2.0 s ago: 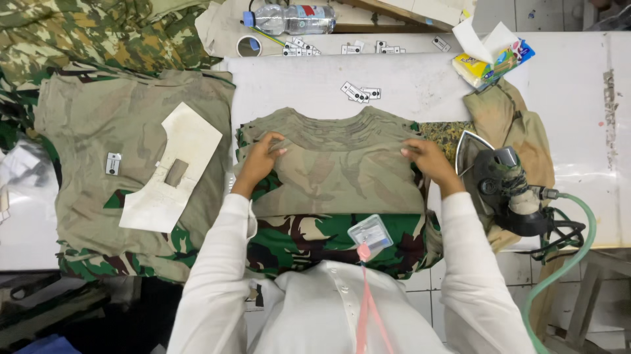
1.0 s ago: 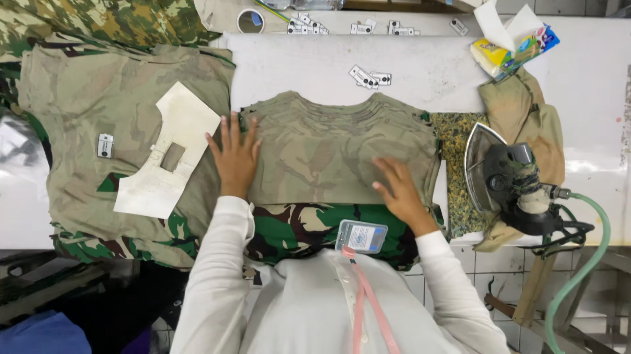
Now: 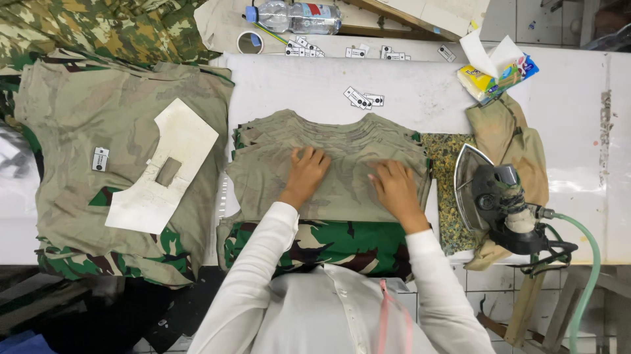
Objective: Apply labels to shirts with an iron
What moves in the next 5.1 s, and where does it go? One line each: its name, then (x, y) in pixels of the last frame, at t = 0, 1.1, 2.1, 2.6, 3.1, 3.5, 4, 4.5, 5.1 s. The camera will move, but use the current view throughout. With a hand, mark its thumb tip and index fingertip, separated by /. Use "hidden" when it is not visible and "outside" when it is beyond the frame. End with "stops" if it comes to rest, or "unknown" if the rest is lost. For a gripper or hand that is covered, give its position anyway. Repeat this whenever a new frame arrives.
white neckline template with cutout: (167, 170) (167, 170) (333, 169) (325, 181) stops
left hand: (323, 161)/(326, 164) (113, 207)/(76, 221) (265, 144)/(260, 139) (299, 181)/(300, 160) (304, 186)/(300, 161) (298, 184)/(298, 162) (294, 176)/(298, 158) stops
right hand: (370, 176)/(371, 168) (366, 156)/(381, 136) (386, 169)/(390, 151) (385, 170)/(376, 161) (359, 168)/(359, 148) (360, 173)/(361, 154) stops

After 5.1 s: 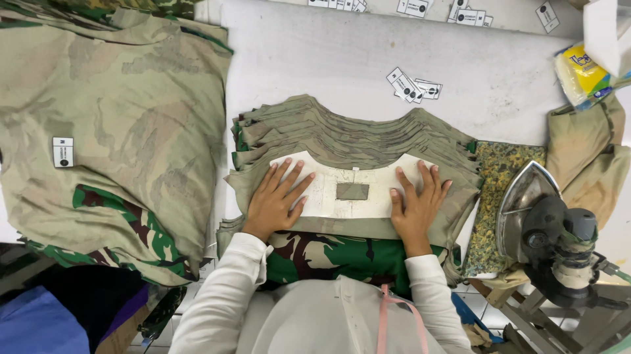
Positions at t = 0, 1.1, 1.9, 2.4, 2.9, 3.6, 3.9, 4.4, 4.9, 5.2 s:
white neckline template with cutout: (352, 192) (352, 188) (352, 185) (353, 186) (353, 198) (350, 220) stops
small white size label: (401, 84) (401, 84) (401, 84) (401, 84) (401, 84) (404, 85) (365, 90) (357, 145) (349, 197) (350, 195)
left hand: (306, 196)/(315, 175) (296, 189)/(312, 171) (296, 187)/(312, 170) (301, 188)/(312, 171) (320, 207)/(316, 174) (319, 213)/(331, 183) (319, 213)/(330, 182) (319, 212)/(331, 182) (318, 213)/(331, 184) (318, 217)/(337, 196)
right hand: (391, 188)/(397, 171) (384, 189)/(396, 169) (382, 186)/(396, 167) (382, 187)/(398, 167) (382, 189)/(397, 169) (404, 103)/(423, 85) (361, 100)/(377, 74) (356, 90)/(350, 81) (358, 193)/(355, 191) (358, 190)/(368, 187)

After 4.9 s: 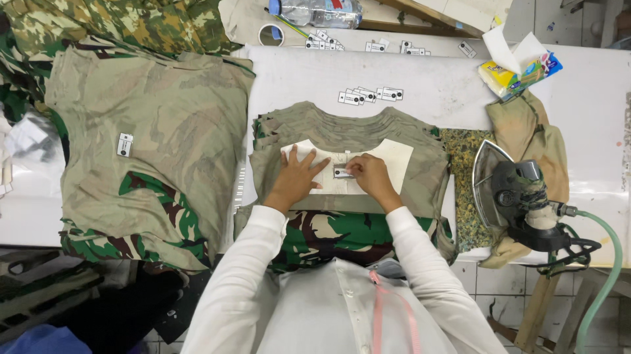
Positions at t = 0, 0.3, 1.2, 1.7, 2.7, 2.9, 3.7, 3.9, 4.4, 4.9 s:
white neckline template with cutout: (344, 172) (344, 172) (344, 172) (344, 172) (344, 172) (325, 173) (184, 168) stops
steam iron with green hose: (515, 197) (515, 197) (515, 197) (507, 192) (368, 169) (369, 173) (353, 165) (365, 171) (518, 199) (518, 204)
left hand: (320, 186)/(329, 161) (320, 188)/(334, 170) (321, 188)/(335, 172) (320, 189)/(338, 172) (324, 187)/(324, 160) (304, 168)/(282, 155) (168, 219)/(137, 239) (191, 210)/(163, 212) (293, 253)/(296, 247) (316, 240)/(302, 229)
right hand: (351, 170)/(349, 168) (351, 171)/(358, 164) (395, 156)/(410, 143) (514, 182)/(531, 170) (349, 157)/(366, 145) (350, 167)/(363, 152) (350, 156)/(350, 136) (366, 164)/(365, 143) (528, 184)/(541, 174) (382, 258)/(389, 252)

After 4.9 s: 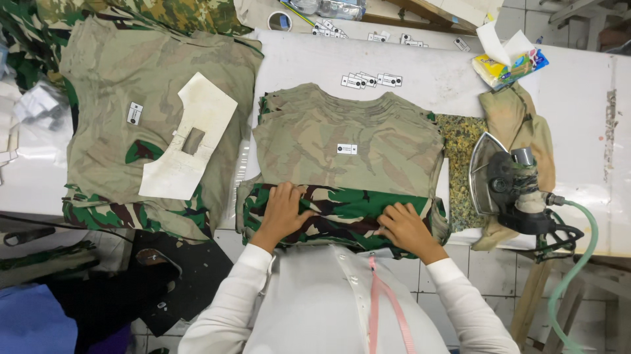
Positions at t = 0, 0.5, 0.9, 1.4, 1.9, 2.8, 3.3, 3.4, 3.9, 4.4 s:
white neckline template with cutout: (191, 140) (191, 140) (191, 140) (191, 140) (191, 140) (198, 111) (351, 146) stops
camouflage shirt panel: (341, 210) (347, 195) (350, 158) (347, 154) (345, 156) stops
left hand: (314, 210)/(301, 198) (286, 177)/(295, 174) (282, 116)/(284, 120) (292, 104)/(296, 89) (290, 121)/(289, 104) (165, 135)/(153, 133) (307, 118)/(301, 115) (304, 127)/(289, 107) (320, 156)/(321, 131) (320, 155)/(321, 132)
right hand: (376, 231)/(383, 225) (404, 202)/(404, 189) (414, 136)/(412, 128) (395, 128)/(396, 119) (381, 123)/(385, 103) (417, 140)/(425, 123) (431, 144)/(438, 134) (400, 145)/(411, 129) (381, 146)/(392, 129) (384, 145)/(394, 127)

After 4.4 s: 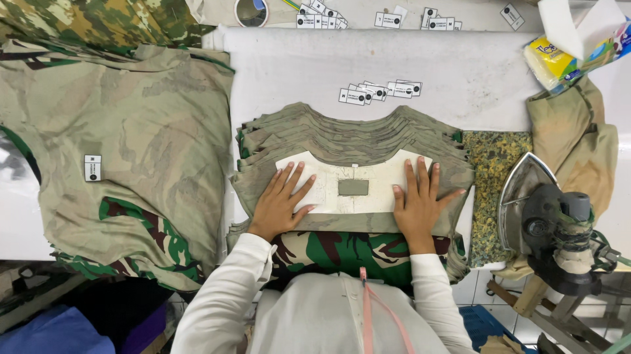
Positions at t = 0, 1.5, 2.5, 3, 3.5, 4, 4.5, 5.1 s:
small white size label: (404, 88) (404, 88) (404, 88) (396, 86) (371, 191) (346, 190) (352, 187) (352, 186)
left hand: (315, 206)/(316, 177) (321, 204)/(320, 173) (326, 208)/(330, 176) (327, 208)/(330, 178) (324, 207)/(329, 177) (323, 211)/(335, 179) (323, 209)/(336, 189) (326, 209)/(340, 185)
right hand: (395, 184)/(408, 161) (388, 185)/(406, 163) (388, 188)/(406, 167) (392, 95)/(399, 84) (369, 185)/(378, 182) (353, 191)/(355, 191) (358, 187)/(369, 179) (540, 210)/(606, 188)

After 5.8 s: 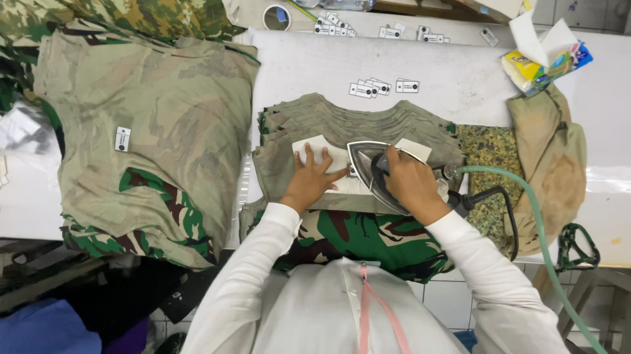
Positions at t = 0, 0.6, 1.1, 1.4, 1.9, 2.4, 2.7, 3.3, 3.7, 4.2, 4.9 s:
white neckline template with cutout: (355, 172) (345, 172) (293, 164) (203, 182) (201, 186) stops
steam iron with green hose: (390, 175) (375, 170) (414, 185) (374, 178) (532, 187) (537, 197) stops
camouflage shirt panel: hidden hidden hidden hidden (353, 250) (353, 250) (352, 248) (358, 259) (366, 211) (351, 176) (354, 180)
left hand: (337, 188)/(346, 170) (324, 167)/(307, 146) (245, 190)/(185, 177) (175, 240)/(128, 257) (288, 278)/(311, 270) (300, 277)/(307, 273) (299, 267)/(301, 267) (301, 268)/(299, 267) (299, 192)/(302, 188) (366, 178)/(378, 162) (164, 215)/(133, 233)
right hand: (388, 177)/(392, 155) (363, 164)/(374, 150) (409, 187)/(429, 170) (359, 175)/(373, 159) (524, 165)/(554, 160) (419, 257)/(425, 251) (392, 275)/(399, 274) (404, 253)/(410, 243) (437, 206)/(436, 190) (394, 142)/(409, 132) (398, 153)/(409, 131)

